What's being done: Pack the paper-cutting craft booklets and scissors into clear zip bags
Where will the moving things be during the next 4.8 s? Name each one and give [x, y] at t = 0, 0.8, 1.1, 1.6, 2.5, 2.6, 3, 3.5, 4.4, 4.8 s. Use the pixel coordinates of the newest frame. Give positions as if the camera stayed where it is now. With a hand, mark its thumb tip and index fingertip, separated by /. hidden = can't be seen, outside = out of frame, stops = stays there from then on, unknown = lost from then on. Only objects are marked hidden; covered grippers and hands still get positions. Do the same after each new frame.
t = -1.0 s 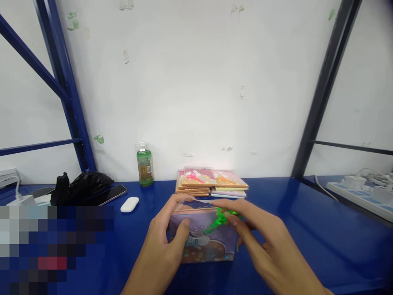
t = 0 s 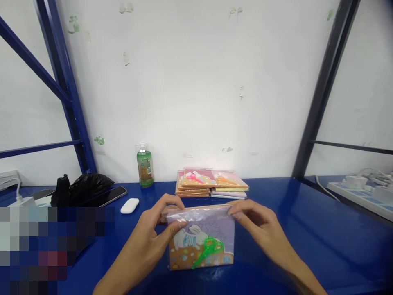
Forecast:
purple craft booklet in clear bag: [201, 238] [201, 234] [200, 174] [197, 178] [197, 174] stops
green scissors: [208, 250] [209, 246] [206, 178] [204, 178] [199, 175] stops
pink craft paper stack: [230, 179] [230, 179] [230, 179] [230, 179] [243, 178] [249, 177] [237, 239] [231, 248] [182, 210] [192, 215]
orange rabbit cover card: [231, 182] [231, 182] [231, 182] [236, 182] [242, 182] [250, 183] [245, 250] [244, 258] [196, 211] [208, 217]
orange scissors: hidden hidden hidden hidden [241, 181] [246, 183] [245, 254] [243, 262] [229, 251] [229, 251]
clear zip bag: [230, 179] [230, 179] [230, 179] [230, 179] [243, 178] [249, 177] [238, 239] [232, 246] [257, 223] [257, 223]
left hand: [186, 215]/[183, 213] [177, 207]/[162, 223] [157, 194]/[147, 208] [160, 196]/[151, 211] [173, 201]/[161, 216] [176, 202]/[166, 217] [204, 225]/[212, 222] [207, 230]/[200, 223] [171, 206]/[163, 205] [176, 210]/[169, 202]
right hand: [232, 212]/[227, 214] [218, 197]/[217, 200] [209, 160]/[209, 161] [204, 185]/[204, 174] [252, 169]/[252, 169] [256, 171]/[257, 173] [246, 212]/[236, 210] [239, 206]/[230, 209] [262, 197]/[264, 195] [220, 214]/[216, 230]

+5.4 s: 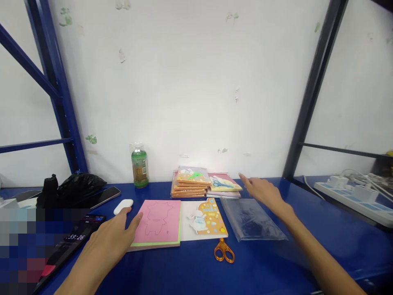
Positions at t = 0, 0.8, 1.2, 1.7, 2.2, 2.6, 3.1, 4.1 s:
pink craft paper stack: [157, 223] [149, 222] stops
magenta and teal paper stack: [223, 182] [242, 199] [228, 230] [216, 224] [195, 216] [184, 212] [181, 209] [171, 204]
yellow rabbit cover card: [224, 184] [253, 205] [239, 232] [228, 224] [207, 217] [197, 211] [194, 206] [228, 204]
blue scissors: [221, 183] [253, 207] [245, 230] [232, 222] [213, 216] [211, 214] [223, 256] [223, 256]
clear zip bag: [223, 182] [243, 200] [230, 232] [219, 224] [203, 216] [245, 208] [251, 200] [255, 199]
left hand: [141, 210]/[131, 209] [200, 222]/[203, 210] [206, 218]/[195, 203] [195, 214]/[199, 212] [185, 211]/[184, 205] [173, 208]/[172, 202] [173, 207]/[172, 201] [163, 207]/[166, 199]
right hand: [239, 179]/[244, 191] [264, 182]/[257, 183] [240, 194]/[228, 200] [228, 206]/[218, 206] [230, 209]/[229, 230] [258, 195]/[262, 212] [261, 192]/[256, 204] [247, 200]/[248, 209]

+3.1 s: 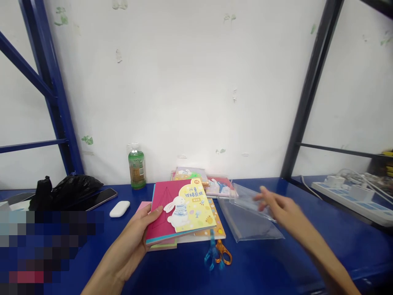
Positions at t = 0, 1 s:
magenta and teal paper stack: [178, 211] [169, 205]
yellow rabbit cover card: [191, 207] [226, 205]
left hand: [169, 209]/[168, 202] [159, 208]/[163, 201]
right hand: [258, 192]/[253, 205] [244, 200]/[246, 210]

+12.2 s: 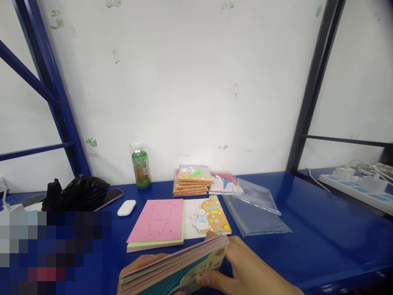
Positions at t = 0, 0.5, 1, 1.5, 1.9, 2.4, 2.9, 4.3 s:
magenta and teal paper stack: [174, 269] [173, 240] [172, 215] [152, 197] [171, 204] [165, 203] [176, 210] [203, 242]
yellow rabbit cover card: [200, 271] [200, 241] [199, 215] [178, 195] [196, 206] [188, 203] [196, 210] [204, 239]
clear zip bag: [255, 196] [255, 196] [254, 197] [253, 193] [247, 181] [259, 200] [254, 204] [230, 229]
right hand: [198, 280]/[183, 247] [257, 196]/[238, 199] [273, 200]/[277, 210] [269, 196]/[279, 204] [269, 190]/[282, 200] [287, 207]/[298, 213] [260, 203]/[254, 191] [235, 225]/[229, 202]

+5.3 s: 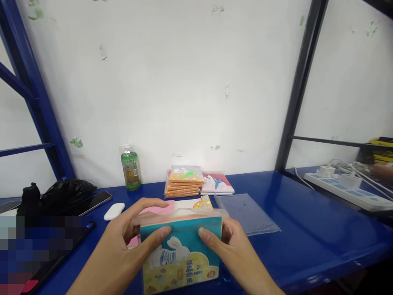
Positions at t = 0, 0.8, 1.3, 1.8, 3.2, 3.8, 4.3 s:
magenta and teal paper stack: [181, 251] [164, 246] [175, 248] [173, 250] [171, 253] [174, 251] [177, 250]
yellow rabbit cover card: [179, 267] [162, 260] [172, 263] [171, 268] [167, 268] [170, 268] [173, 266]
blue scissors: hidden [213, 258] [229, 216] [178, 256] [177, 262] [180, 260] [182, 259]
clear zip bag: [181, 247] [164, 244] [175, 246] [173, 248] [171, 253] [174, 251] [177, 250]
left hand: [176, 223]/[169, 209] [157, 225]/[148, 212] [166, 216]/[158, 213] [168, 219]/[164, 209] [159, 235]/[145, 246] [156, 237]/[138, 248] unknown
right hand: [199, 231]/[189, 220] [211, 258]/[220, 260] [228, 213]/[224, 217] [231, 234]/[205, 225] [206, 224]/[202, 232] [215, 226]/[206, 230] [200, 220]/[199, 211]

